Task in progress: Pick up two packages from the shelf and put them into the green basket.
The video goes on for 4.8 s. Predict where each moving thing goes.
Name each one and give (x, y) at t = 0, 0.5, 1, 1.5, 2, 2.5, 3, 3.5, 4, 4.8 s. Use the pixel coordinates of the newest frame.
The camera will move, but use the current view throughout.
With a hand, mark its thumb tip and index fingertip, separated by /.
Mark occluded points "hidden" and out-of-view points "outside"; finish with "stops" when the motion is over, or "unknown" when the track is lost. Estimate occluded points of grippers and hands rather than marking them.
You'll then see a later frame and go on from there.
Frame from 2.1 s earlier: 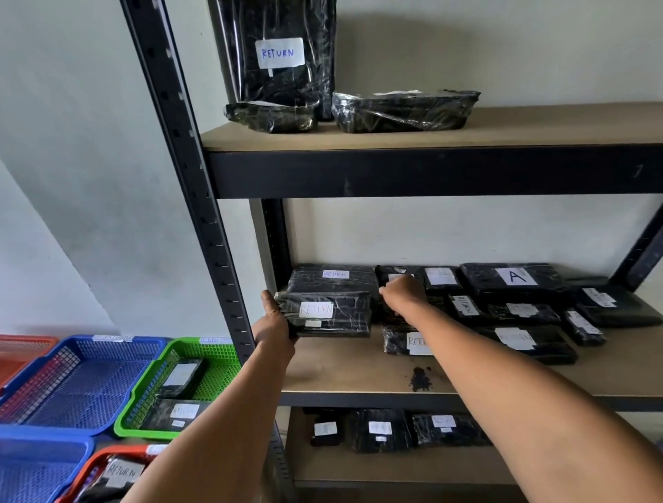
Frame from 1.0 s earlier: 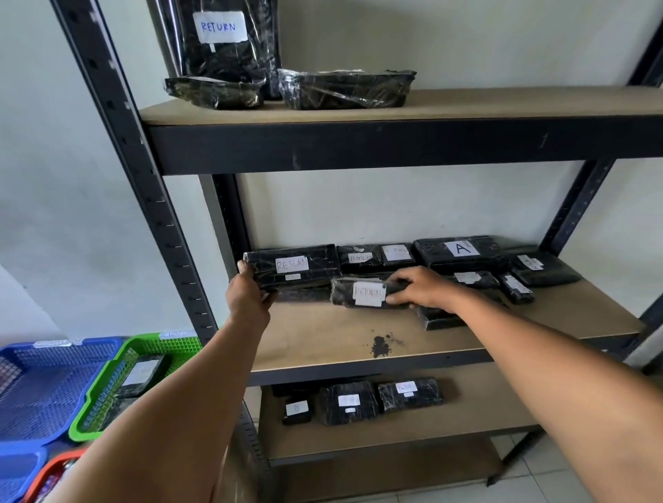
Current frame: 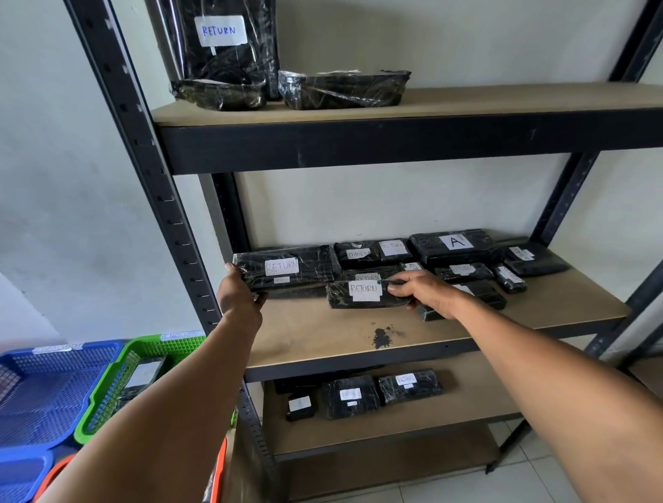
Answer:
black rectangular RETURN package: (284, 269) (301, 282) (313, 329) (185, 412) (57, 372) (94, 362) (160, 365) (180, 374) stops
narrow black RETURN package: (366, 292) (388, 315) (386, 368) (301, 422) (147, 399) (175, 365) (193, 354) (199, 349) (200, 345) (192, 351)
left hand: (233, 261)/(251, 263) (251, 269)/(268, 272) (263, 304)/(274, 312) (121, 392)/(141, 399) (7, 380)/(20, 382) (55, 353)/(64, 369) (128, 352)/(135, 368) (152, 364)/(152, 376) (181, 392)/(190, 357) (167, 396)/(169, 371)
right hand: (389, 291)/(384, 284) (414, 315)/(409, 312) (417, 364)/(413, 358) (334, 401)/(332, 405) (167, 393)/(173, 399) (193, 369)/(196, 370) (205, 363)/(212, 364) (211, 356)/(219, 356) (212, 351)/(218, 353) (205, 346)/(221, 338)

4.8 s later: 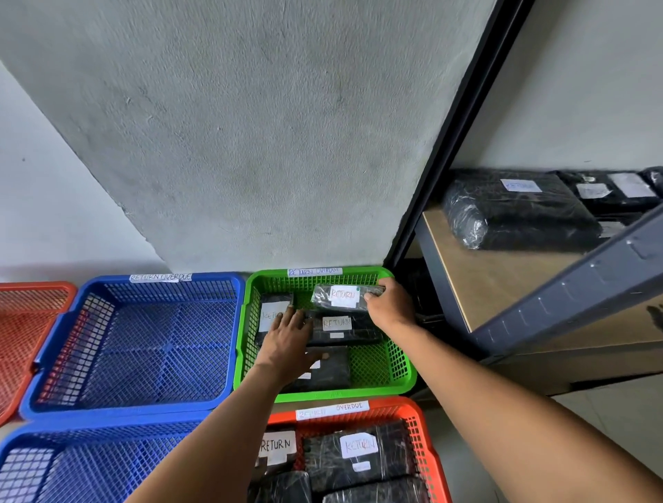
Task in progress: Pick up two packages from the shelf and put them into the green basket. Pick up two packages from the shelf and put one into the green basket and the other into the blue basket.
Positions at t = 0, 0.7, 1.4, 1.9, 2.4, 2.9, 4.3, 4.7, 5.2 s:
narrow black RETURN package: (346, 298) (326, 296) stops
left hand: (328, 351)/(312, 317) (310, 351)/(297, 326) (309, 354)/(292, 325) (305, 340)/(291, 312) (347, 335)/(326, 312) (510, 436)/(458, 418) outside/(650, 242) outside outside
right hand: (366, 295)/(377, 283) (351, 293)/(362, 283) (367, 313)/(366, 299) (371, 315)/(371, 296) (372, 363)/(372, 356) (607, 494)/(580, 468) outside outside outside

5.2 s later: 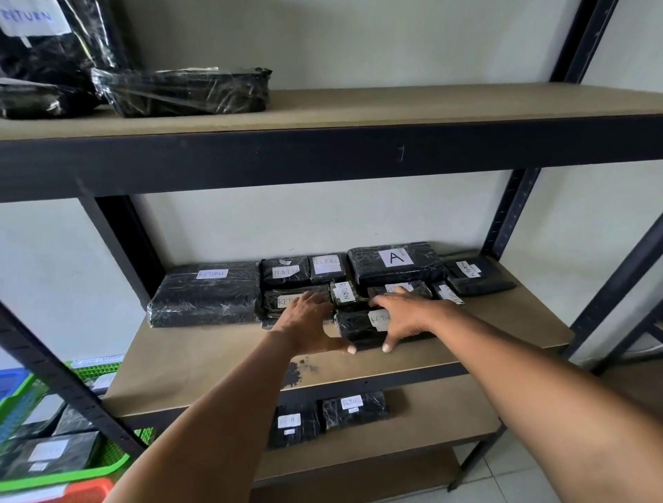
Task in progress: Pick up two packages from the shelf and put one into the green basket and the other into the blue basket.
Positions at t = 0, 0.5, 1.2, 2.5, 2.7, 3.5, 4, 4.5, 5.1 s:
long flat black RETURN package: (379, 326) (360, 314) (285, 277) (265, 272) (266, 268) (286, 260) (281, 266) (258, 325) outside
tiny black RETURN package: (345, 295) (345, 295) (345, 295) (340, 297) (343, 289) (370, 258) (367, 265) (355, 328) (262, 474)
left hand: (355, 347)/(338, 308) (329, 304)/(324, 306) (242, 284)/(242, 272) (225, 284)/(229, 279) (224, 280)/(230, 275) (239, 257)/(247, 251) (234, 265)/(244, 260) (207, 314)/(215, 309) (46, 497)/(71, 483)
right hand: (385, 350)/(373, 301) (363, 341)/(358, 291) (369, 270)/(372, 280) (338, 300)/(351, 304) (346, 287)/(357, 285) (380, 244)/(380, 242) (378, 248)/(378, 251) (370, 313)/(373, 318) (278, 441)/(288, 443)

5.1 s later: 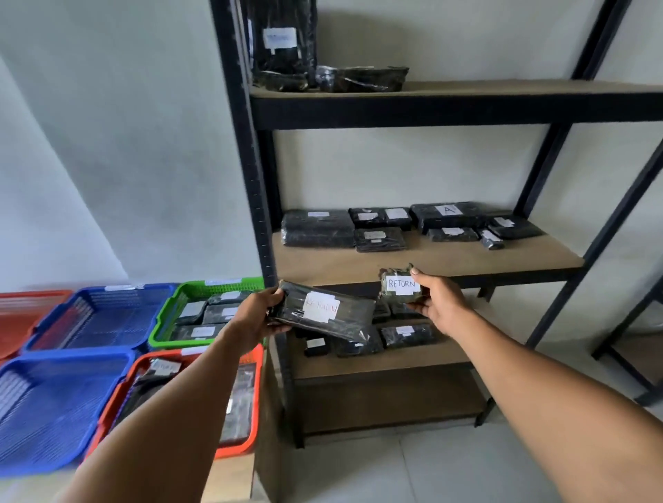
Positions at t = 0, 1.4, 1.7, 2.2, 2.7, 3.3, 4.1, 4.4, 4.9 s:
long flat black RETURN package: (323, 310) (126, 308) (134, 313) (139, 314) (141, 314) (116, 310) (135, 313) stops
tiny black RETURN package: (402, 285) (235, 308) (243, 325) (244, 336) (243, 337) (249, 338) stops
left hand: (283, 295)/(292, 292) (82, 309)/(92, 306) (95, 310)/(103, 309) (102, 308)/(110, 309) (104, 309)/(113, 309) (79, 306)/(89, 303) (103, 305)/(108, 311) (109, 302)/(108, 315) (131, 318)/(105, 309)
right hand: (408, 273)/(409, 280) (233, 296)/(234, 292) (240, 312)/(239, 309) (250, 323)/(256, 315) (246, 328)/(250, 325) (181, 307)/(177, 309) (157, 315)/(154, 314) stops

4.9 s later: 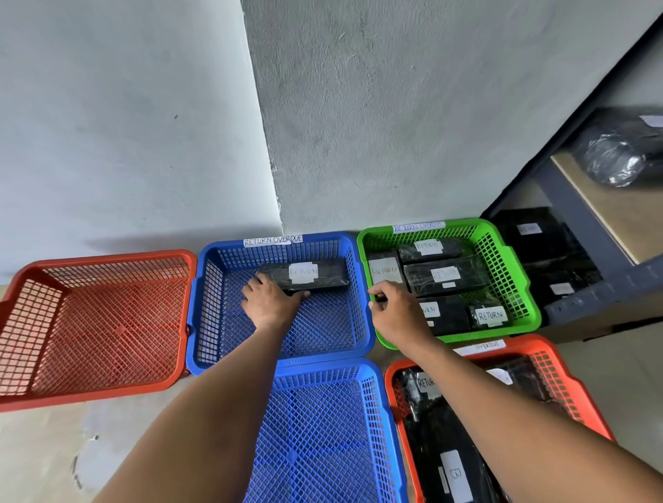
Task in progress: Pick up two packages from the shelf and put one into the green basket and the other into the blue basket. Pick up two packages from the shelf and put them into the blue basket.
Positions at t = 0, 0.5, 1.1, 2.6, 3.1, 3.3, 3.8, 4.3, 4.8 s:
left hand: (310, 292)/(256, 276) (308, 294)/(254, 280) (303, 290)/(253, 277) outside outside outside outside outside outside
right hand: (374, 303)/(371, 293) (374, 308)/(374, 293) (389, 317)/(388, 299) outside outside outside outside outside outside

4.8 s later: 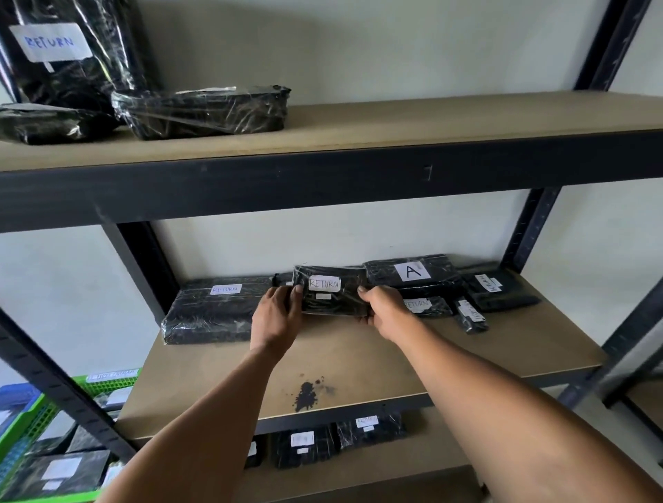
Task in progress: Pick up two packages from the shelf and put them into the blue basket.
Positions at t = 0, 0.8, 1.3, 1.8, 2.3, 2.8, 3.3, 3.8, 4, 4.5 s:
medium black RETURN package: (330, 290) (330, 298) (259, 264) (250, 271) (251, 274) (246, 273) (287, 274) (300, 280) (304, 286) (301, 288)
small squarish black RETURN package: (284, 280) (284, 280) (284, 280) (284, 280) (301, 280) (305, 296) (353, 307) (365, 314) (371, 305) (366, 300)
left hand: (295, 288)/(295, 306) (299, 305)/(305, 302) (227, 275)/(235, 275) (219, 285)/(227, 283) (217, 286)/(224, 284) (216, 289)/(224, 286) (253, 279)/(259, 275) (268, 282)/(275, 279) stops
right hand: (356, 293)/(357, 293) (392, 294)/(390, 297) (332, 294)/(332, 299) (303, 291)/(303, 290) (302, 277)/(307, 294) (313, 289)/(312, 296) (353, 289)/(357, 293) (364, 296)/(370, 296) (371, 286)/(375, 289) (360, 278)/(365, 281)

